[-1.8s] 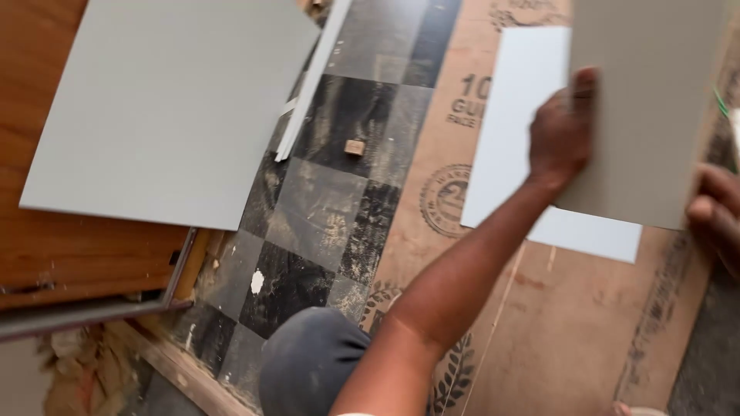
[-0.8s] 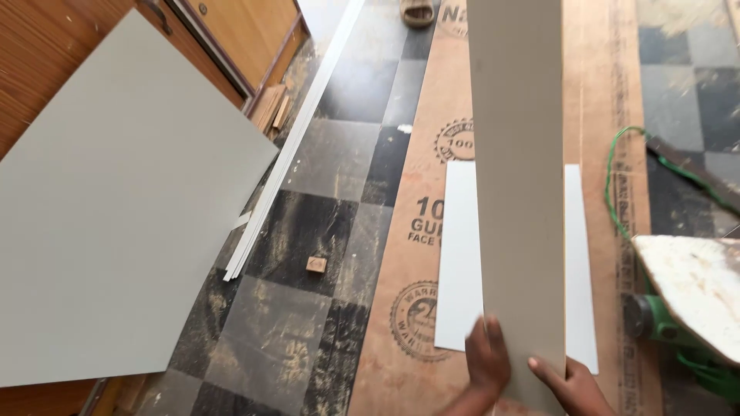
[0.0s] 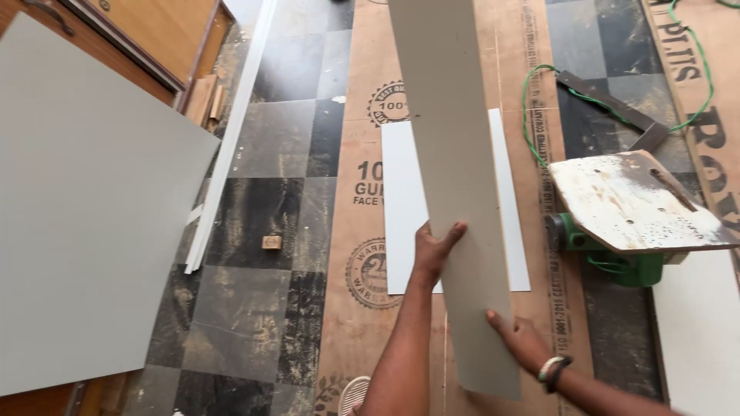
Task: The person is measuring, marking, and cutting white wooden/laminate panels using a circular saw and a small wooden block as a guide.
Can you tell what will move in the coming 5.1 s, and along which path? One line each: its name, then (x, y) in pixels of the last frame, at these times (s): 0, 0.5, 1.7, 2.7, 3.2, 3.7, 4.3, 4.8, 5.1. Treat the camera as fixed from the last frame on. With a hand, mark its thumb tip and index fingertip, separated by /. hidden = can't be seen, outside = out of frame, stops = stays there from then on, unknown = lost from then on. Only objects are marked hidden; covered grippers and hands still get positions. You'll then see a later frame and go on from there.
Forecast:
long narrow white plank: (453, 156) (457, 166) (458, 175) (456, 202) (453, 206) (429, 196) (408, 162) (410, 173) (438, 183)
small wooden block with arrow mark: (272, 243) (272, 243) (272, 243) (272, 243) (295, 236) (320, 230) (446, 172) (475, 281) (511, 282)
left hand: (465, 225)/(456, 222) (468, 227)/(458, 232) (467, 233)/(454, 241) (453, 244)/(411, 225) (305, 226)/(275, 214) (323, 217)/(324, 228) (445, 157)/(443, 183) (488, 281)/(475, 263) (511, 275)/(508, 259)
right hand: (489, 315)/(494, 336) (482, 311)/(486, 324) (474, 329)/(480, 338) (461, 286)/(492, 264) (457, 281)/(489, 258) (450, 281)/(479, 255) (473, 226)/(474, 167) (468, 333)/(465, 291) (469, 301)/(480, 298)

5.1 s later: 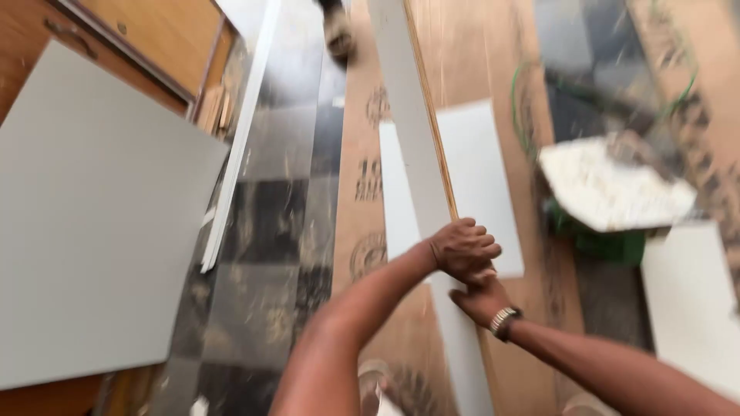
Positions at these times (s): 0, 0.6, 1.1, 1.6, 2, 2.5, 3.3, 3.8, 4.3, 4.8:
long narrow white plank: (424, 173) (434, 171) (434, 168) (423, 178) (425, 188) (425, 188) (425, 188) (425, 188) (425, 188) (419, 238)
small pale grey laminate sheet: (447, 191) (447, 191) (447, 191) (447, 191) (447, 191) (447, 191) (435, 199) (422, 199) (419, 207) (413, 197)
small wooden block with arrow mark: (489, 272) (480, 165) (468, 133) (445, 147) (440, 153) hidden hidden hidden hidden (465, 251)
left hand: (488, 265)/(484, 249) (493, 194)/(482, 181) (484, 173)/(475, 169) (462, 181)/(451, 182) (459, 184)/(448, 187) (421, 223)/(418, 233) (385, 253)/(364, 251) (372, 258)/(359, 255) (396, 243)/(379, 251) (436, 257)/(388, 242)
right hand: (451, 291)/(462, 287) (450, 221)/(462, 220) (450, 227)/(476, 202) (453, 242)/(468, 218) (454, 245)/(466, 225) (473, 242)/(482, 227) (489, 256)/(503, 244) (477, 256)/(491, 242) (463, 263)/(474, 244) (479, 268)/(481, 268)

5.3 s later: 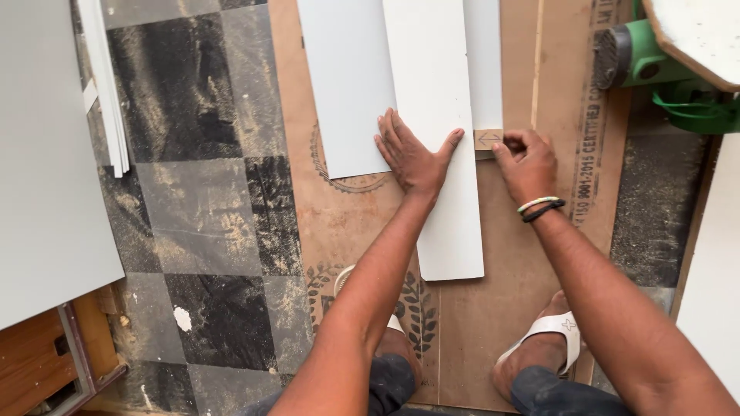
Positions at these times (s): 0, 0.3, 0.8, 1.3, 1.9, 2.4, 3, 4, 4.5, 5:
long narrow white plank: (432, 98) (436, 99) (440, 78) (439, 24) (434, 21) (427, 47) (423, 67) (413, 92) (410, 87) (419, 75)
small wooden block with arrow mark: (488, 140) (495, 137) (498, 126) (494, 120) (501, 119) (507, 124) (484, 134) (487, 129) (488, 123) (488, 131)
left hand: (464, 136)/(389, 113) (471, 138)/(399, 112) (475, 123)/(401, 91) (469, 112)/(395, 85) (464, 117)/(390, 92) (460, 128)/(390, 107) (460, 131)/(391, 116) (461, 127)/(392, 113) (462, 125)/(394, 106) (466, 128)/(399, 112)
right hand: (496, 147)/(506, 141) (502, 141)/(507, 134) (503, 138)/(513, 132) (495, 136)/(515, 115) (502, 131)/(515, 128) (516, 127)/(523, 119) (494, 135)/(499, 128) (486, 138)/(500, 127) (487, 132)/(501, 121) (486, 139)/(507, 139)

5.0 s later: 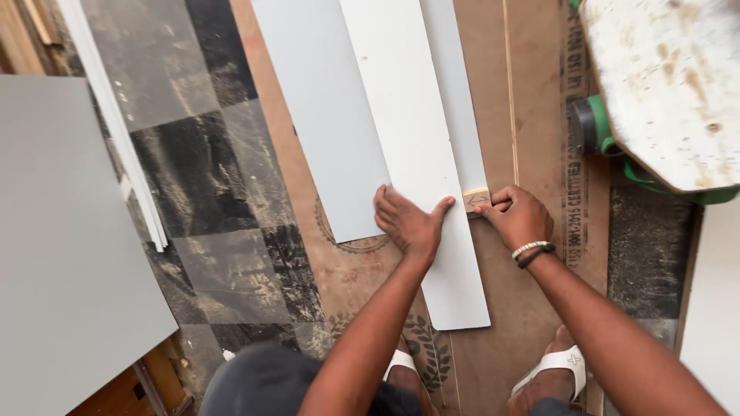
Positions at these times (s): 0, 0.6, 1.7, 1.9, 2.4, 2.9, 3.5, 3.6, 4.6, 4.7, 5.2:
long narrow white plank: (408, 127) (398, 108) (400, 119) (400, 113) (401, 116) (392, 89) outside outside outside outside outside
small wooden block with arrow mark: (476, 201) (474, 222) (466, 216) (467, 215) (473, 217) (471, 217) (452, 4) outside outside stops
left hand: (455, 201)/(390, 191) (449, 232)/(419, 134) (451, 213)/(376, 161) (450, 213)/(376, 161) (425, 189)/(377, 149) (423, 193)/(377, 153) outside outside outside stops
right hand: (475, 211)/(495, 207) (471, 226)/(488, 222) (467, 222)/(480, 213) (468, 220)/(480, 212) (472, 221)/(487, 213) (472, 222)/(486, 214) (460, 13)/outside outside outside outside outside

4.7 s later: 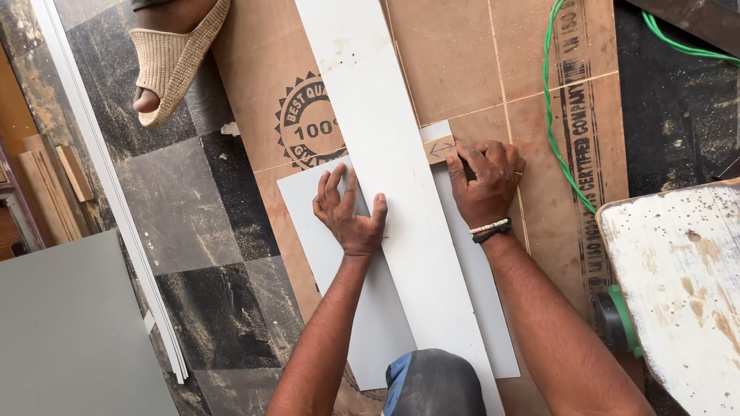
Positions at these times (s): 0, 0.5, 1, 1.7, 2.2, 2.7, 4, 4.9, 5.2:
long narrow white plank: (393, 173) (393, 167) (392, 163) (391, 162) (392, 159) (392, 162) (399, 178) (402, 203) (402, 203)
small wooden block with arrow mark: (439, 149) (443, 147) (444, 147) (446, 143) (447, 142) (447, 144) (445, 155) (456, 155) (468, 176)
left hand: (383, 197)/(357, 172) (386, 197)/(358, 169) (392, 199)/(360, 165) (385, 197)/(359, 162) (382, 196)/(359, 163) (383, 194)/(361, 164) (393, 184)/(357, 168) stops
right hand: (446, 156)/(460, 146) (452, 159)/(461, 145) (458, 155)/(462, 145) (458, 162)/(466, 142) (465, 168)/(465, 139) (466, 162)/(463, 140) (453, 153)/(463, 159) (471, 160)/(480, 154) (506, 237)/(524, 214)

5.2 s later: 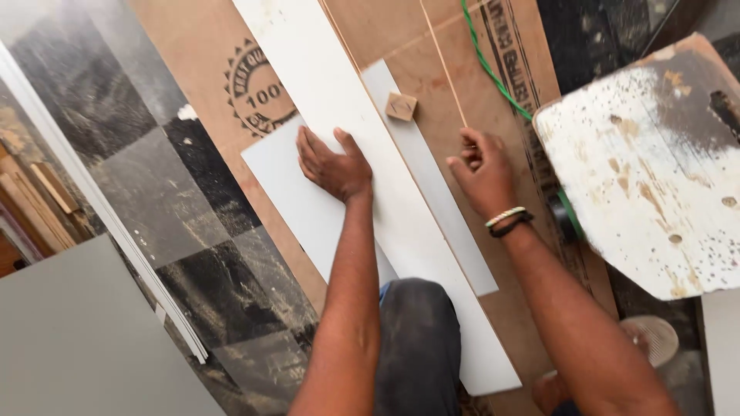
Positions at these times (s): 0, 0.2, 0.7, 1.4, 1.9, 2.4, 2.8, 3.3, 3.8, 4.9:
small wooden block with arrow mark: (401, 106) (397, 112) (492, 283) (476, 286) (651, 285) (657, 299) (663, 315) (673, 342) stops
green circular saw with board base: (645, 171) (645, 171) (645, 171) (645, 171) (645, 171) (629, 179) (588, 253) (555, 333) (548, 337) (505, 247)
left hand: (337, 131)/(302, 129) (334, 135)/(299, 132) (338, 142)/(305, 142) (331, 144)/(297, 143) (360, 189)/(324, 188) (368, 198)/(332, 196) (368, 197)/(333, 194) (366, 197)/(333, 193) (367, 198)/(333, 194) (375, 199)/(339, 196)
right hand: (449, 154)/(460, 128) (400, 134)/(414, 99) (499, 296)/(493, 268) (474, 298)/(490, 288) (665, 284)/(653, 282) (690, 253)/(654, 220) (657, 342)/(664, 304) (601, 408)/(565, 383) outside/(558, 404) (535, 308)/(510, 302)

